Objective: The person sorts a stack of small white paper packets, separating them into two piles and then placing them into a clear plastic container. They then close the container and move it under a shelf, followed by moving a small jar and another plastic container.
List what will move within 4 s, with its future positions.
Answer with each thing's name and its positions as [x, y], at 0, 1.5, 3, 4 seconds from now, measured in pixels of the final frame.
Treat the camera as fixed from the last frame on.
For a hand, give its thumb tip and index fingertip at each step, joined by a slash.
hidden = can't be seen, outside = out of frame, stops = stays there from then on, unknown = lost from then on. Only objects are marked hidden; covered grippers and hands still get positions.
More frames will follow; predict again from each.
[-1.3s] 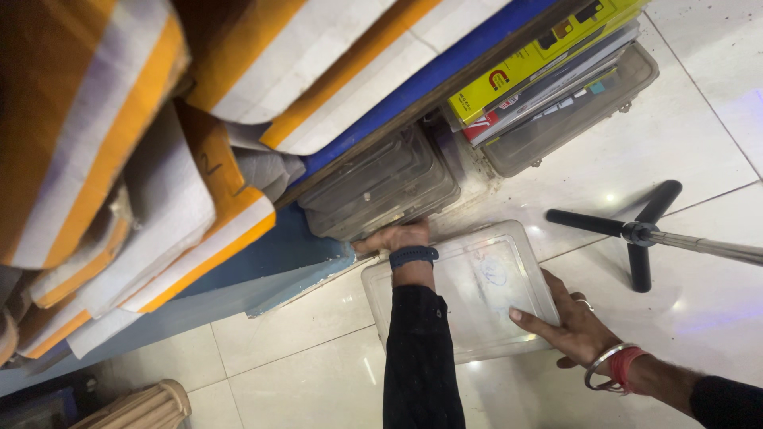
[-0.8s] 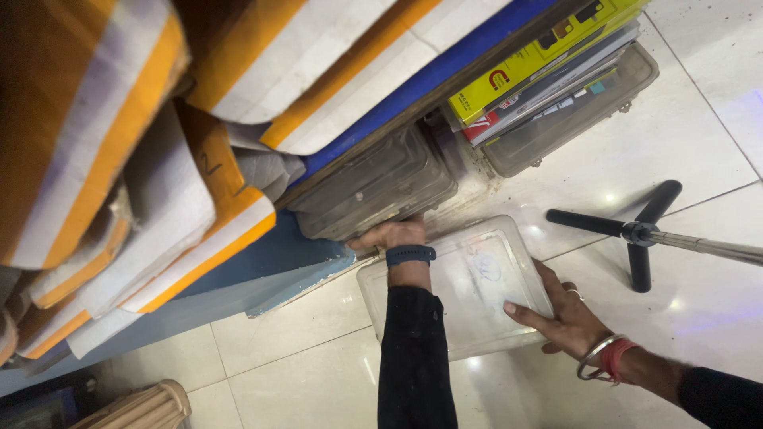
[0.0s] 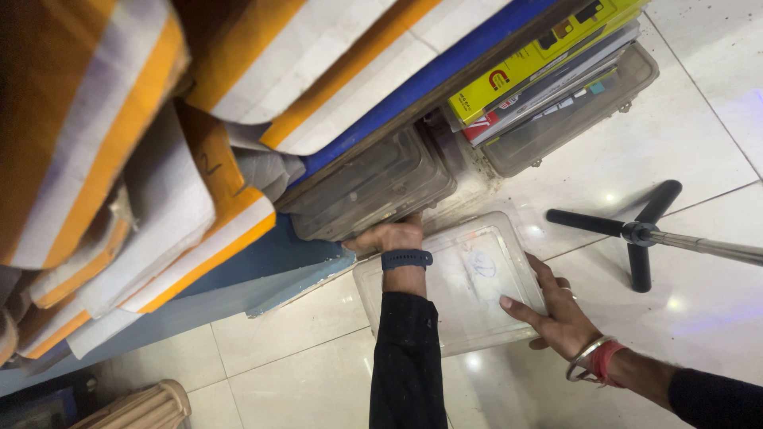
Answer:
jar with blue lid: hidden hidden [350, 276] [285, 313]
small clear box with yellow sticker: [355, 182] [350, 197] [364, 180] [364, 180]
clear box with white cable: [384, 198] [356, 224] [394, 202] [394, 202]
left hand: [333, 239]/[361, 200] [324, 243]/[372, 222] [391, 315]/[283, 256] [295, 318]/[233, 327]
right hand: [498, 297]/[528, 252] [364, 172]/[430, 95] [394, 318]/[368, 215] [438, 279]/[419, 223]

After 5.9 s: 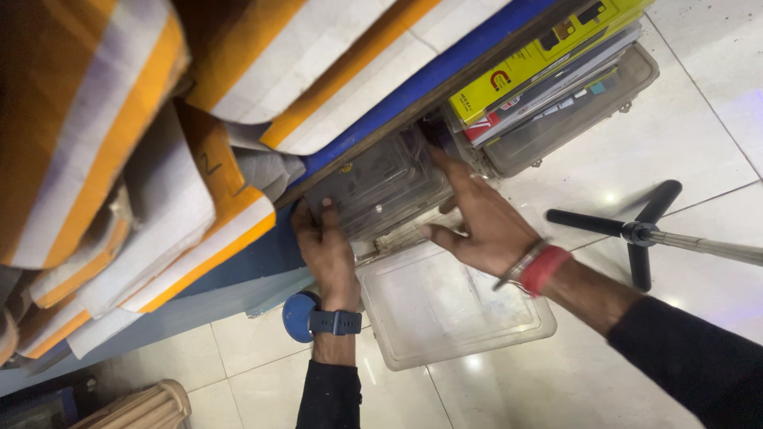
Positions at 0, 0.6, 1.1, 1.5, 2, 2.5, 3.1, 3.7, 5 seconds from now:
small clear box with yellow sticker: [364, 182] [401, 264] [433, 290] [435, 292] [435, 292] hidden hidden [435, 254] [429, 316]
clear box with white cable: [393, 205] [393, 205] [393, 205] [371, 182] [381, 195] [422, 284] [429, 295] [408, 326] [430, 367]
left hand: [325, 202]/[307, 191] [368, 323]/[343, 296] [397, 311]/[353, 291] [351, 223]/[314, 222] [337, 237]/[321, 219] [378, 346]/[361, 326] [371, 334]/[370, 321] [329, 338]/[358, 321] [326, 292]/[322, 279]
right hand: [429, 233]/[435, 147] [440, 265]/[462, 243] [462, 277]/[482, 237] [423, 239]/[451, 162] [436, 187]/[464, 168] [485, 286]/[517, 277] [488, 302]/[504, 254] [504, 332]/[442, 231] [475, 376]/[446, 254]

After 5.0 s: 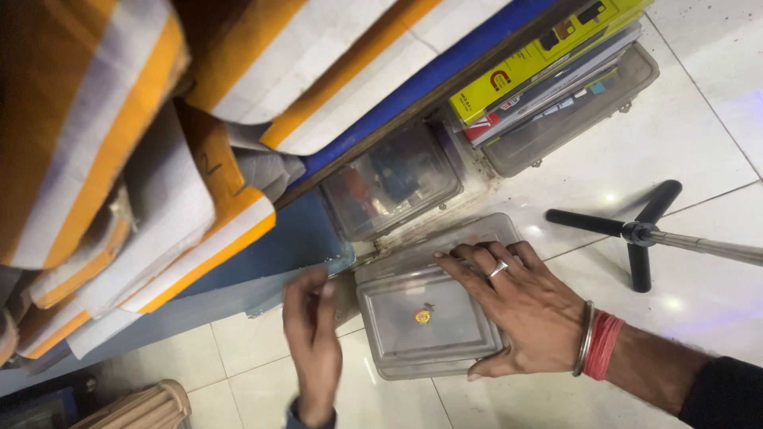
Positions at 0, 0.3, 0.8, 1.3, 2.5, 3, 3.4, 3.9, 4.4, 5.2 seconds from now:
large clear container with white contents: [459, 238] [459, 238] [459, 238] [459, 238] [459, 238] [466, 232] [484, 197] [478, 200] [494, 216] [501, 303]
small clear box with yellow sticker: [429, 316] [429, 316] [430, 316] [429, 316] [413, 339] [415, 321] [414, 268] [428, 293] [425, 296] [405, 359]
clear box with white cable: [429, 367] [429, 367] [429, 367] [429, 367] hidden [436, 254] [438, 242] [442, 223] [459, 220] [434, 275]
clear box with red and blue items: [391, 180] [391, 180] [399, 183] [393, 185] [419, 358] [507, 340] [504, 281] [507, 287] [515, 276] [480, 340]
left hand: [326, 292]/[322, 279] [361, 224]/[345, 220] [369, 226]/[362, 222] [355, 223]/[346, 222] [352, 353]/[346, 324] [434, 367]/[391, 336] [437, 331]/[370, 300] [426, 356]/[373, 322] [359, 334]/[375, 311] [280, 381]/[282, 348]
right hand: [475, 376]/[446, 254] [473, 371]/[441, 254] [475, 370]/[445, 253] [478, 379]/[442, 252] [470, 397]/[443, 269] [495, 393]/[456, 293] [484, 342]/[458, 237] [499, 343]/[469, 261] [531, 295]/[524, 230] [486, 252]/[481, 239]

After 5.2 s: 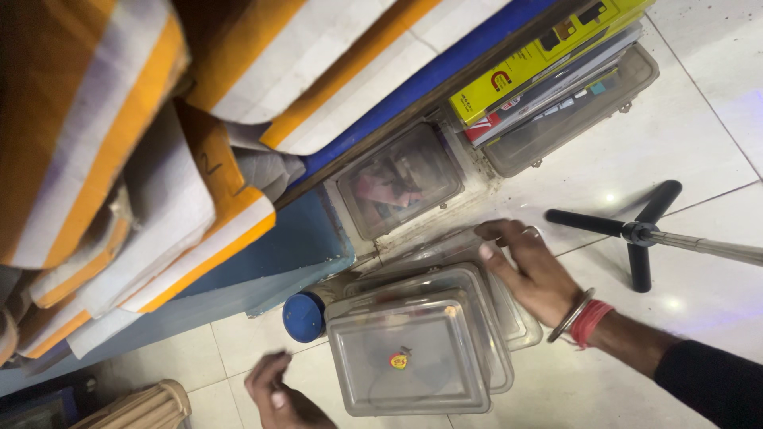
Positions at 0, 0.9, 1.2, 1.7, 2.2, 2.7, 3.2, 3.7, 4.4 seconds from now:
large clear container with white contents: [507, 304] [507, 304] [507, 304] [507, 304] [507, 304] [507, 304] [507, 304] [507, 304] [491, 236]
small clear box with yellow sticker: [405, 359] [396, 365] [397, 365] [395, 368] [311, 387] [364, 367] [367, 375] [359, 385] [380, 312]
clear box with pink items: [399, 181] [393, 181] [391, 180] [335, 213] [429, 260] [466, 352] [456, 356] [451, 367] [470, 301]
left hand: [280, 381]/[282, 347] [382, 342]/[343, 300] [382, 342]/[344, 300] [395, 371]/[346, 304] [256, 380]/[254, 352] [261, 361]/[261, 327] [292, 407]/[280, 349] [306, 396]/[311, 353] [357, 350]/[380, 319]
right hand: [487, 252]/[481, 238] [428, 186]/[463, 172] [406, 194]/[439, 183] [367, 233]/[402, 184] [513, 312]/[514, 288] [505, 388]/[522, 295] [456, 391]/[485, 291] [468, 406]/[488, 295] [509, 273]/[530, 251]

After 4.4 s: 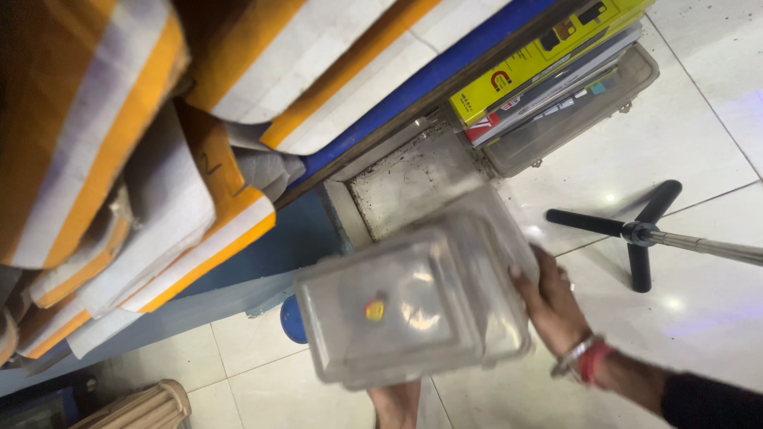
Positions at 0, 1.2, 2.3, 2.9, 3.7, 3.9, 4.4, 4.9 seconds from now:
large clear container with white contents: [491, 232] [410, 243] [410, 243] [410, 243] [444, 221] [446, 218] [431, 217] [431, 217]
small clear box with yellow sticker: [381, 310] [340, 193] [340, 193] [339, 193] [343, 189] [342, 188] [341, 189] [339, 194]
clear box with white cable: hidden hidden hidden hidden [414, 219] [413, 216] [396, 213] [396, 213]
clear box with pink items: [471, 298] [378, 215] [378, 215] [377, 214] [377, 210] [375, 208] [375, 209] [366, 206]
left hand: [359, 347]/[381, 316] [356, 284]/[251, 272] [367, 265]/[282, 242] [360, 257]/[338, 244] [386, 270]/[347, 250] [380, 267]/[352, 254] [370, 266]/[325, 241] [370, 271]/[327, 239]
right hand: [509, 269]/[530, 248] [444, 246]/[457, 155] [448, 226]/[452, 134] [455, 243]/[464, 161] [495, 214]/[503, 182] [492, 229]/[494, 199] [466, 236]/[491, 161] [457, 246]/[455, 163]

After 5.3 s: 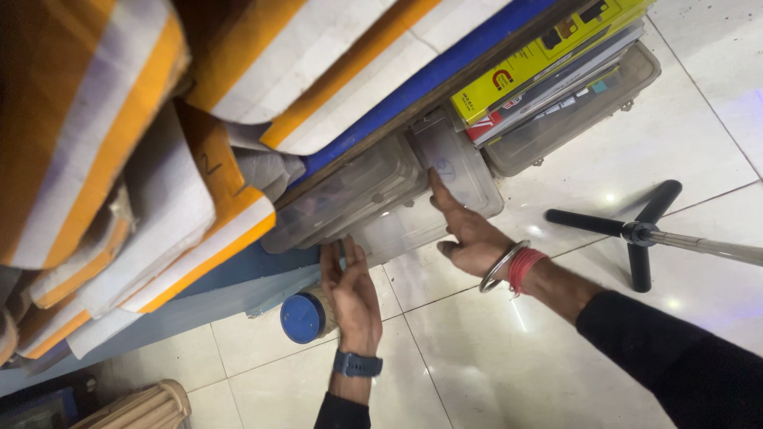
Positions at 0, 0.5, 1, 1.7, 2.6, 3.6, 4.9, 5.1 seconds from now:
jar with blue lid: [312, 312] [312, 312] [312, 312] [312, 312] [312, 312] [312, 312] [323, 313] [352, 338]
stack of flat yellow and white packages: [547, 69] [547, 69] [547, 69] [564, 58] [566, 57] stops
left hand: [364, 260]/[326, 231] [394, 269]/[368, 250] [410, 263]/[384, 246] [415, 266]/[385, 245] [417, 264]/[388, 243] [456, 218]/[446, 205] [332, 314]/[280, 314] [360, 351]/[297, 310]
right hand: [440, 245]/[432, 164] [478, 242]/[509, 194] [438, 188]/[434, 140] [412, 128]/[434, 125] [434, 149]/[433, 134] [480, 196]/[469, 183] [406, 323]/[391, 289] [394, 374]/[381, 282]

